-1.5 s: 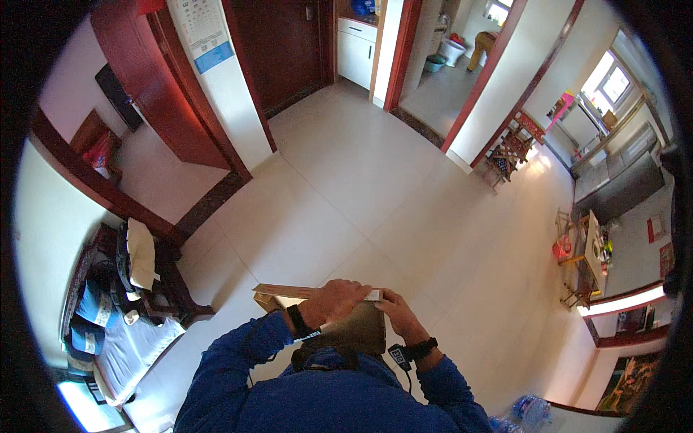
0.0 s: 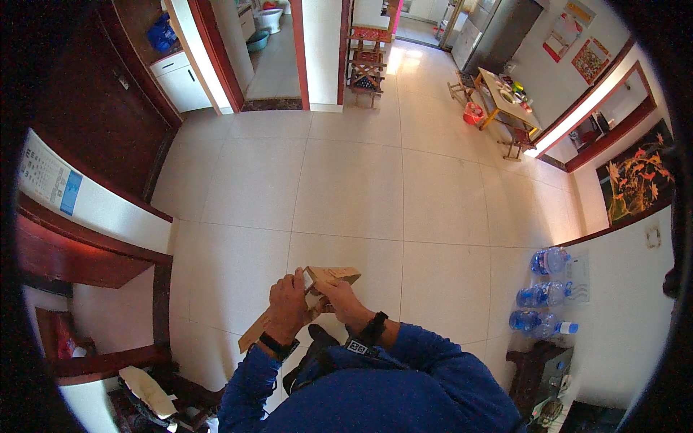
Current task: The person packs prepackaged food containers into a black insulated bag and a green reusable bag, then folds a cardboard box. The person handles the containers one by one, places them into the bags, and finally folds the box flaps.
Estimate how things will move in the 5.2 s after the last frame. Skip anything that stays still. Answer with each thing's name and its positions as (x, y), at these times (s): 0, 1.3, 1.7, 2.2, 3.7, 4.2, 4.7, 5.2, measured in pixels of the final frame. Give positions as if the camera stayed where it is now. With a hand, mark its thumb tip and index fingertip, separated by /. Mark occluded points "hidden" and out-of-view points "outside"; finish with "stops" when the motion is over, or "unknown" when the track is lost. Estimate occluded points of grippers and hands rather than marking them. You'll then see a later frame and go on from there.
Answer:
brown cardboard box: (305, 301) (329, 307) (326, 305) (323, 314) (317, 320) (314, 317) (319, 310) (319, 317)
left hand: (310, 297)/(299, 271) (311, 299)/(311, 275) (320, 303)/(312, 278) (307, 298)/(311, 274) (306, 296)/(306, 282) (303, 299)/(303, 277) stops
right hand: (315, 287)/(314, 289) (329, 285)/(322, 288) (327, 287)/(317, 286) (328, 289)/(333, 300) (316, 301)/(314, 297) (311, 296)/(315, 300) (322, 280)/(312, 291) (325, 282)/(325, 296)

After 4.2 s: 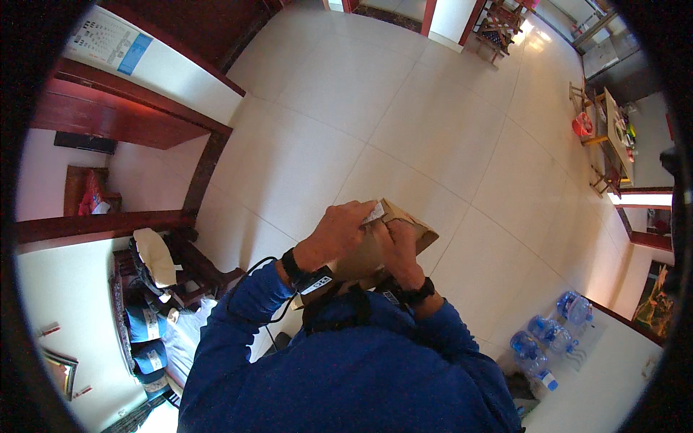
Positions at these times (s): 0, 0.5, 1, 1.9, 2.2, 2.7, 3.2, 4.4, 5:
brown cardboard box: (366, 249) (374, 244) (371, 251) (381, 221) (382, 220) (380, 210) (347, 145) (314, 59) (343, 50)
left hand: (363, 226)/(374, 201) (367, 229)/(375, 201) (367, 227)/(378, 201) (365, 214)/(377, 202) (364, 212)/(373, 201) (355, 192)/(353, 185) (319, 135)/(320, 131) (192, 80)/(196, 73) (307, 41)/(298, 20)
right hand: (374, 225)/(374, 230) (393, 212)/(376, 219) (394, 217)/(386, 230) (410, 184)/(382, 195) (411, 175)/(400, 204) (403, 176)/(413, 165) (364, 105)/(365, 85) (420, 17)/(414, 14) (359, 28)/(361, 4)

